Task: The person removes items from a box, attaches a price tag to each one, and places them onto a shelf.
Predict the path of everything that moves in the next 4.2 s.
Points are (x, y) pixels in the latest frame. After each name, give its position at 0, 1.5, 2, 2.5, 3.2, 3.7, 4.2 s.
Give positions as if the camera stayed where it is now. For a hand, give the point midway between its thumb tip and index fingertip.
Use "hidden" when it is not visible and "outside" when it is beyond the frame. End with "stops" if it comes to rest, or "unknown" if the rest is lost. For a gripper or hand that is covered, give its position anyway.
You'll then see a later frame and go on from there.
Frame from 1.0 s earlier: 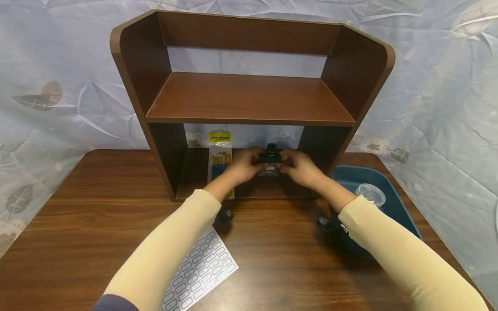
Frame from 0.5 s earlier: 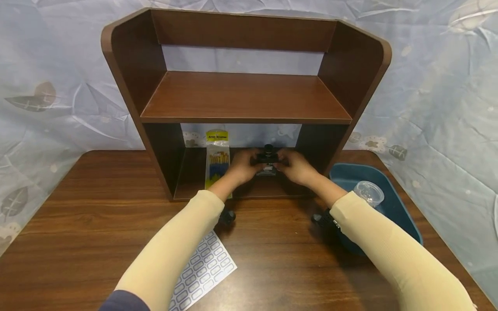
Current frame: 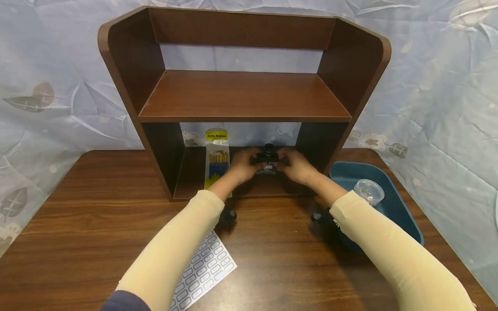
left hand: (264, 158) (257, 150) (264, 156) (285, 173) (315, 206) (333, 221) (342, 225)
right hand: (274, 161) (282, 162) (287, 181) (313, 194) (359, 194) (364, 185) (365, 186)

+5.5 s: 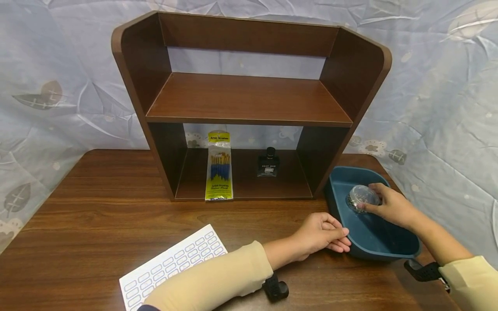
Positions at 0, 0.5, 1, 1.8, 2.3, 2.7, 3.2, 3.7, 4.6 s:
clear round jar of metal pins: (363, 200) (361, 199) (361, 197) (359, 192) (339, 200) (313, 212) (287, 223) (269, 233) (255, 238)
white sheet of price labels: (178, 263) (178, 263) (178, 263) (178, 263) (178, 263) (178, 263) (178, 263) (178, 263) (177, 275)
left hand: (346, 230) (346, 230) (346, 230) (323, 226) (286, 212) (263, 207) (236, 212) (208, 223) (193, 244)
right hand: (362, 196) (362, 196) (362, 194) (359, 190) (339, 198) (314, 209) (286, 221) (268, 230) (254, 236)

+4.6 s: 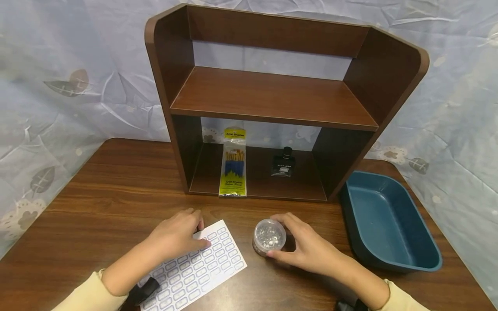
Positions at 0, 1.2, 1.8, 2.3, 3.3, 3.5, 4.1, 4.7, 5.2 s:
white sheet of price labels: (192, 268) (194, 266) (196, 245) (217, 214) (262, 193) (269, 191) (280, 184) (277, 187) (278, 189)
small price label sticker: hidden hidden hidden hidden hidden hidden (241, 166) (244, 168) (252, 172)
left hand: (206, 239) (205, 235) (207, 204) (236, 186) (259, 175) (251, 173) (242, 172) (246, 173) (253, 178)
right hand: (267, 235) (267, 234) (270, 224) (271, 200) (286, 183) (294, 180) (309, 176) (318, 172) (302, 166)

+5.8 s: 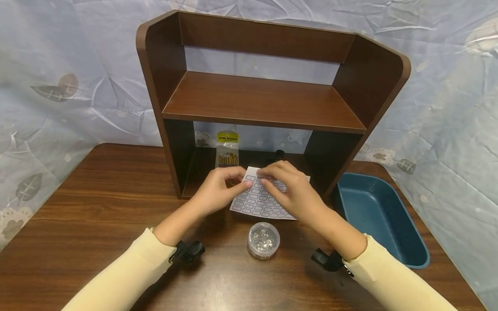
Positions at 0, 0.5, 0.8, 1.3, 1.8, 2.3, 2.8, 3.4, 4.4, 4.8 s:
white sheet of price labels: (266, 196) (260, 198) (258, 198) (257, 198) (256, 198) (257, 198) (256, 195) (244, 203) (206, 225) (192, 242)
small price label sticker: (251, 178) (250, 179) (250, 181) (250, 180) (249, 182) (249, 183) (254, 181) (268, 194) (276, 209) (276, 220)
left hand: (252, 184) (248, 187) (248, 188) (249, 187) (246, 188) (247, 188) (242, 187) (215, 190) (169, 216) (158, 229)
right hand: (259, 180) (254, 182) (254, 183) (255, 184) (254, 185) (254, 185) (259, 186) (272, 197) (281, 211) (281, 221)

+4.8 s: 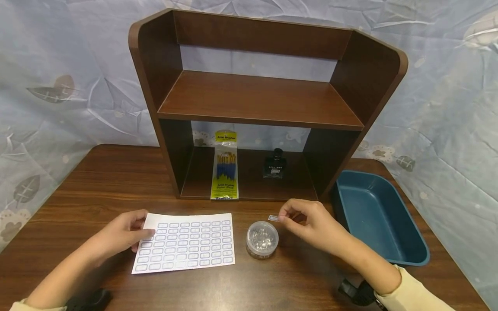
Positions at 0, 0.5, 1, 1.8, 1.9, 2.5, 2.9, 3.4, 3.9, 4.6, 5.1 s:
white sheet of price labels: (185, 243) (181, 246) (171, 243) stops
small price label sticker: (274, 219) (274, 231) (273, 239) (269, 251) (268, 253) (264, 259) stops
left hand: (156, 229) (151, 228) (169, 215) (218, 223) (223, 225) (249, 233) (256, 236) (256, 236) (258, 238) stops
right hand: (279, 220) (280, 232) (278, 239) (274, 253) (274, 255) (269, 261) (268, 262) (267, 263) (266, 264) (267, 261) (269, 259)

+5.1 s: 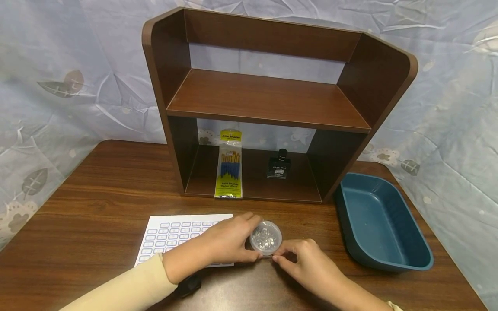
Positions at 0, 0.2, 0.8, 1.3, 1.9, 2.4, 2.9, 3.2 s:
clear round jar of metal pins: (265, 239) (266, 240) (266, 239) (265, 237) (272, 219) (274, 199) (285, 168) (285, 138)
small price label sticker: (266, 256) (266, 256) (265, 255) (266, 252) (273, 237) (276, 219) (286, 188) (286, 155)
left hand: (260, 239) (260, 239) (260, 239) (262, 236) (267, 217) (267, 200) (275, 167) (275, 136)
right hand: (272, 258) (272, 259) (274, 251) (268, 238) (277, 222) (282, 203) (293, 172) (294, 142)

